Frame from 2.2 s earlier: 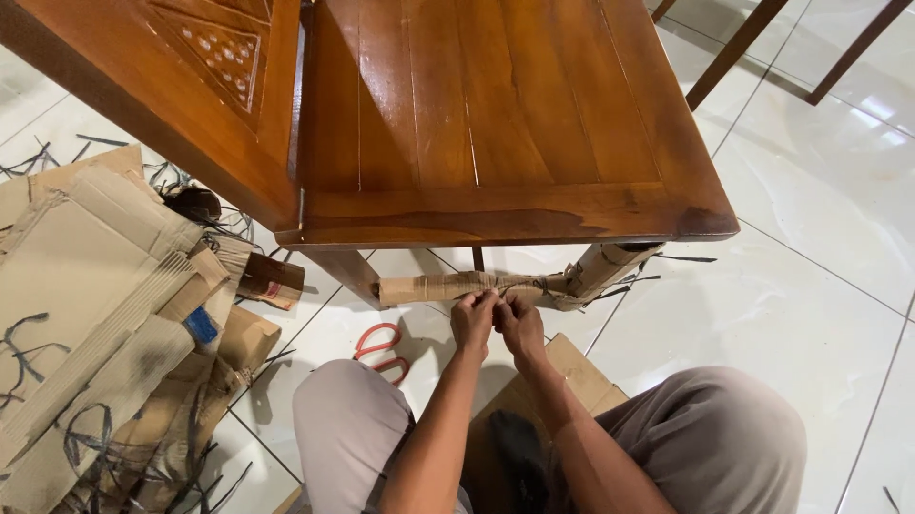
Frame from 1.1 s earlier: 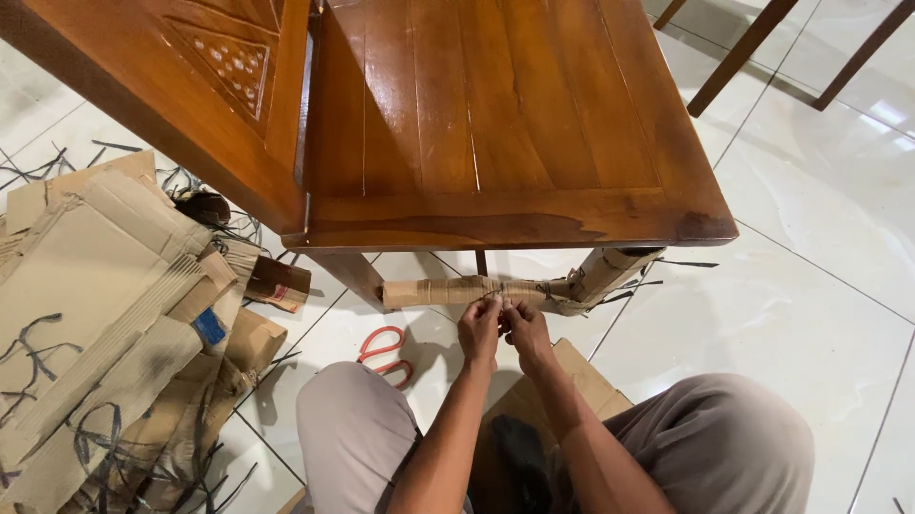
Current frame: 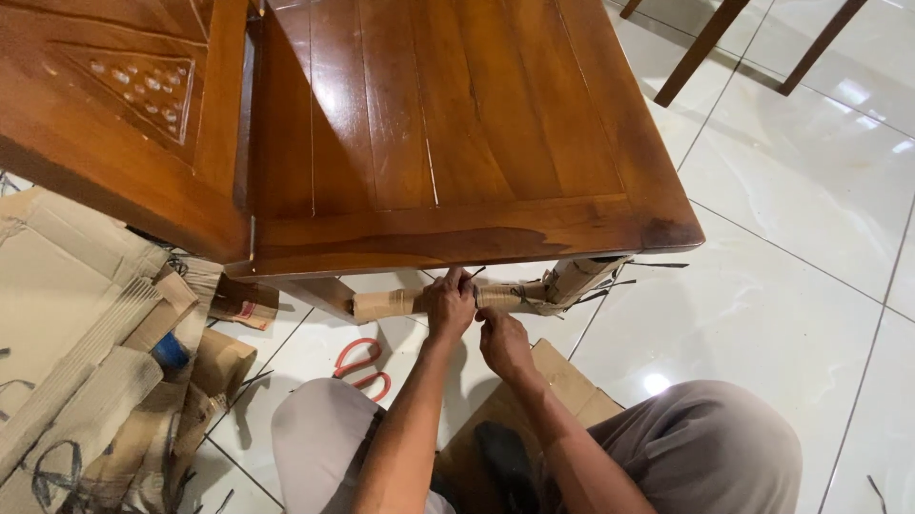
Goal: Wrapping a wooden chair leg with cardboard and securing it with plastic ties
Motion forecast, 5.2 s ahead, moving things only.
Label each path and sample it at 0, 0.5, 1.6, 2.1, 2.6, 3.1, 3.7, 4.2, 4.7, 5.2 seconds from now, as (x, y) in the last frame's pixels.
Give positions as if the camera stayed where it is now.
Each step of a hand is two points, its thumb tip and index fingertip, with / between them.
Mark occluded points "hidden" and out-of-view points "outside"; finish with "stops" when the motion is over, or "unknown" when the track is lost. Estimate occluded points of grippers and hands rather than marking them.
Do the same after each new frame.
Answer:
dark plastic tie strip: (475, 291) (478, 296) (476, 295) (485, 290) (484, 291) (493, 285) (486, 290) (486, 291) (481, 299) (481, 301)
left hand: (470, 282)/(469, 283) (471, 280)/(469, 283) (474, 294)/(472, 281) (479, 295)/(478, 282) (478, 293)/(484, 274) (479, 296)/(480, 273) (476, 298)/(477, 279) (479, 306)/(480, 301) (471, 294)/(471, 296) (471, 290)/(468, 289)
right hand: (488, 325)/(478, 320) (488, 328)/(481, 327) (486, 331)/(480, 323) (486, 320)/(481, 304) (486, 310)/(481, 307) (486, 295)/(492, 298) (482, 303)/(484, 304) (486, 300)/(483, 310) (488, 312)/(486, 317) (487, 331)/(483, 322)

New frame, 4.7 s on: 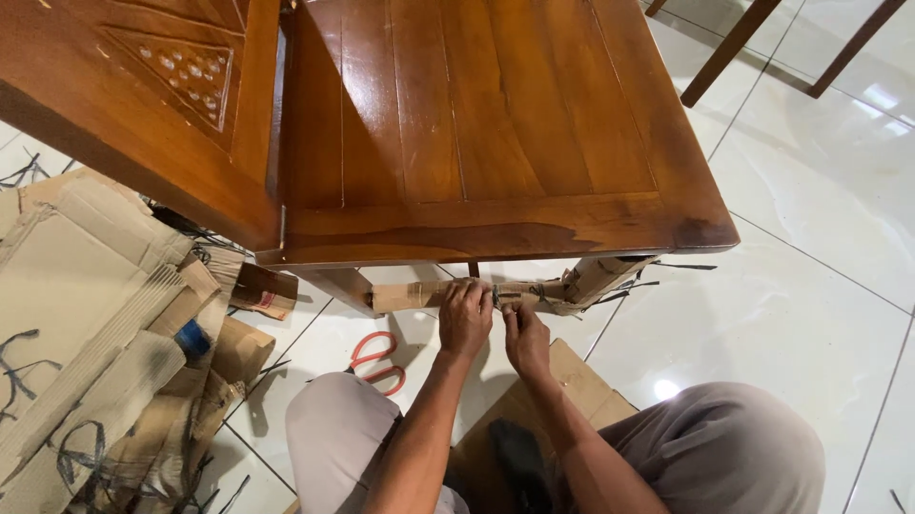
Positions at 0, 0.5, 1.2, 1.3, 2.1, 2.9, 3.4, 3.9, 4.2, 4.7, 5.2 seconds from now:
left hand: (488, 291)/(488, 293) (488, 287)/(485, 286) (488, 286)/(484, 288) (489, 286)/(484, 288) (501, 308)/(510, 290) (515, 316)/(520, 305) (478, 387)/(480, 381) (373, 470)/(377, 460) outside/(340, 501) outside (255, 502)/(237, 501)
right hand: (505, 309)/(503, 315) (502, 329)/(499, 320) (501, 337)/(497, 332) (501, 339)/(496, 333) (513, 373)/(508, 368) (520, 381)/(515, 372) (484, 397)/(481, 390) (396, 450)/(395, 447) (357, 496)/(358, 489) outside/(327, 508) (364, 484)/(362, 467)

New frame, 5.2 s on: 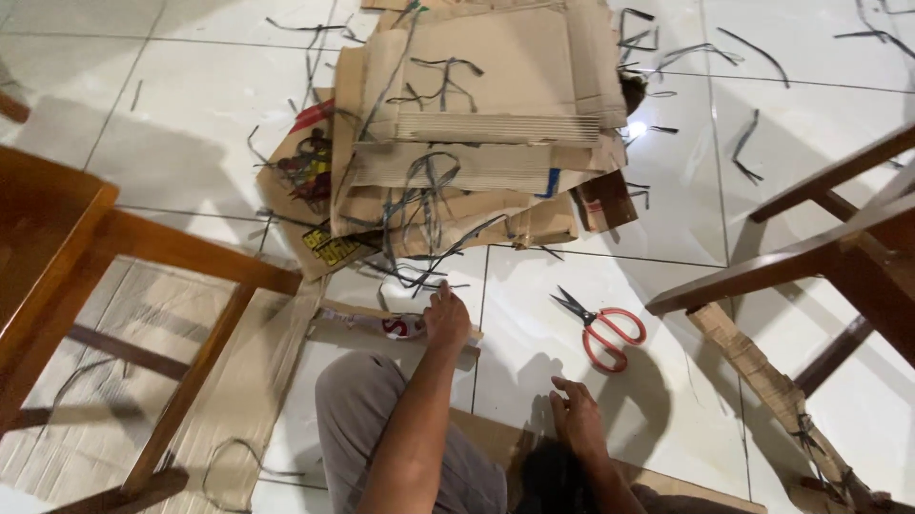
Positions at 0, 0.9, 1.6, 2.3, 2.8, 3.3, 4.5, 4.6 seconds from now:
dark plastic tie strip: (440, 287) (655, 381) (785, 473) outside (772, 469) (757, 461) (753, 387) (751, 388)
left hand: (459, 312)/(447, 297) (651, 360)/(650, 344) (782, 437)/(772, 431) (761, 385)/(791, 377) (758, 375)/(767, 367) (754, 368)/(758, 362) (755, 353)/(760, 346) (756, 353)/(757, 345)
right hand: (553, 397)/(556, 383) (641, 390)/(637, 392) (735, 469)/(736, 467) (784, 500)/(763, 495) (758, 452)/(734, 441) (743, 447)/(725, 434) (739, 384)/(745, 385) (743, 383)/(748, 385)

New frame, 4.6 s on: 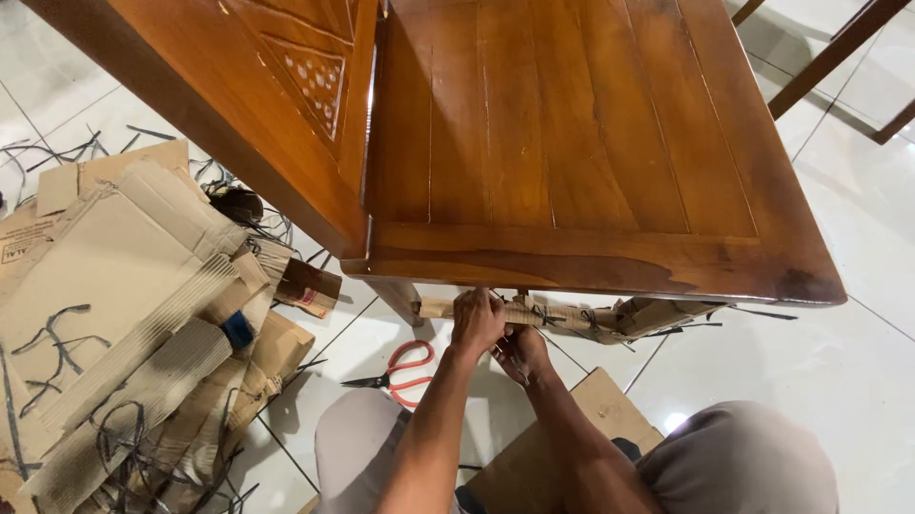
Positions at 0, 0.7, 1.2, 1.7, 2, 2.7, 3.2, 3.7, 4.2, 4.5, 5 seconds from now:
dark plastic tie strip: (502, 341) (503, 341) (504, 329) (503, 325) (505, 329) (504, 324) (505, 315) (501, 311) (504, 308) stops
left hand: (496, 302)/(492, 295) (507, 295)/(507, 300) (493, 324)/(497, 326) (500, 338)/(504, 337) (503, 339)/(508, 340) (502, 340)/(500, 336) (492, 317)/(492, 322) (500, 319)/(498, 323) (505, 311)/(502, 318) (499, 306)/(498, 321) (505, 311)/(501, 315)
right hand: (507, 331)/(511, 329) (513, 330)/(504, 327) (506, 342)/(493, 345) (500, 362)/(493, 377) (519, 333)/(518, 339) (514, 327)/(511, 327) (517, 340)/(505, 323) (511, 332)/(502, 322) (506, 319)/(503, 323) (514, 317)/(507, 324) (517, 317)/(513, 323)

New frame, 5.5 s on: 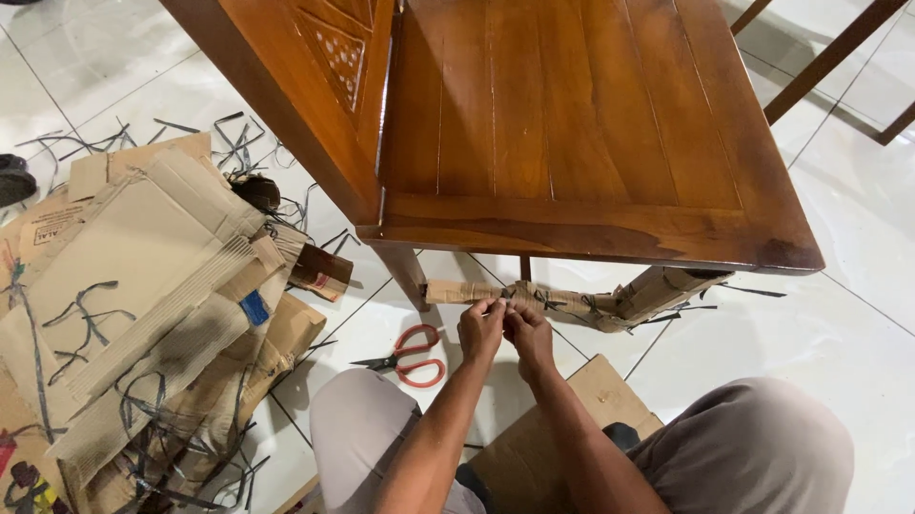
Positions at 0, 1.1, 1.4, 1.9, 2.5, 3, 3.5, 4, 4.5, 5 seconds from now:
left hand: (502, 300)/(498, 303) (491, 302)/(490, 310) (485, 292)/(489, 297) (483, 277)/(485, 281) (491, 291)/(491, 286) (495, 289)/(491, 292) (494, 288)/(491, 291) (500, 287)/(495, 287) (500, 293)/(501, 291) (500, 295)/(498, 292)
right hand: (508, 309)/(502, 312) (502, 316)/(500, 315) (504, 318)/(500, 316) (506, 330)/(506, 323) (506, 328)/(499, 314) (506, 328)/(494, 320) (504, 325)/(499, 328) (509, 326)/(503, 319) (505, 303)/(502, 296) (509, 293)/(511, 285)

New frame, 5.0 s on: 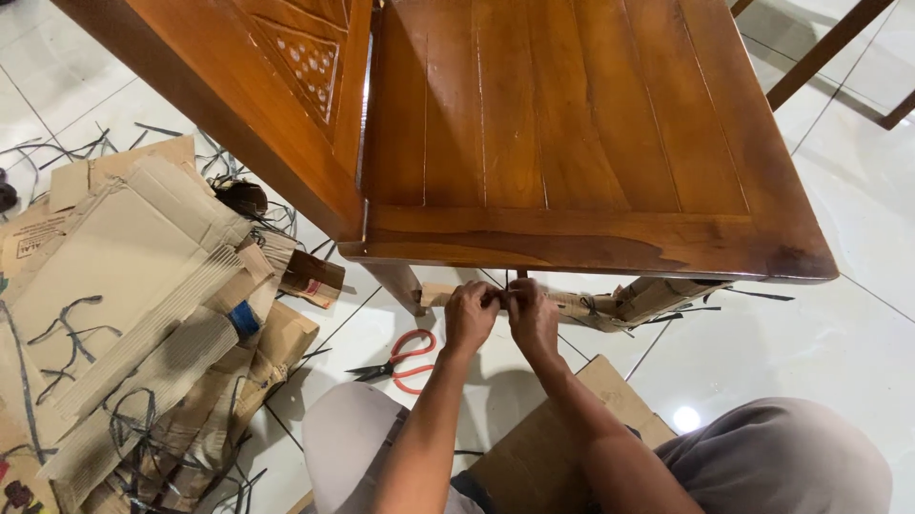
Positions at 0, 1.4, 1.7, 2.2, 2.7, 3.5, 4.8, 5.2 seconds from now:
left hand: (499, 301)/(497, 297) (492, 304)/(494, 303) (491, 300)/(490, 302) (487, 293)/(485, 292) (491, 294)/(486, 292) (493, 293)/(489, 293) (489, 293)/(488, 291) (471, 318)/(473, 301)
right hand: (509, 298)/(510, 290) (501, 304)/(505, 304) (505, 313)/(511, 311) (508, 339)/(510, 338) (507, 315)/(526, 316) (507, 312)/(511, 325) (482, 360)/(490, 380) (501, 391)/(506, 403)

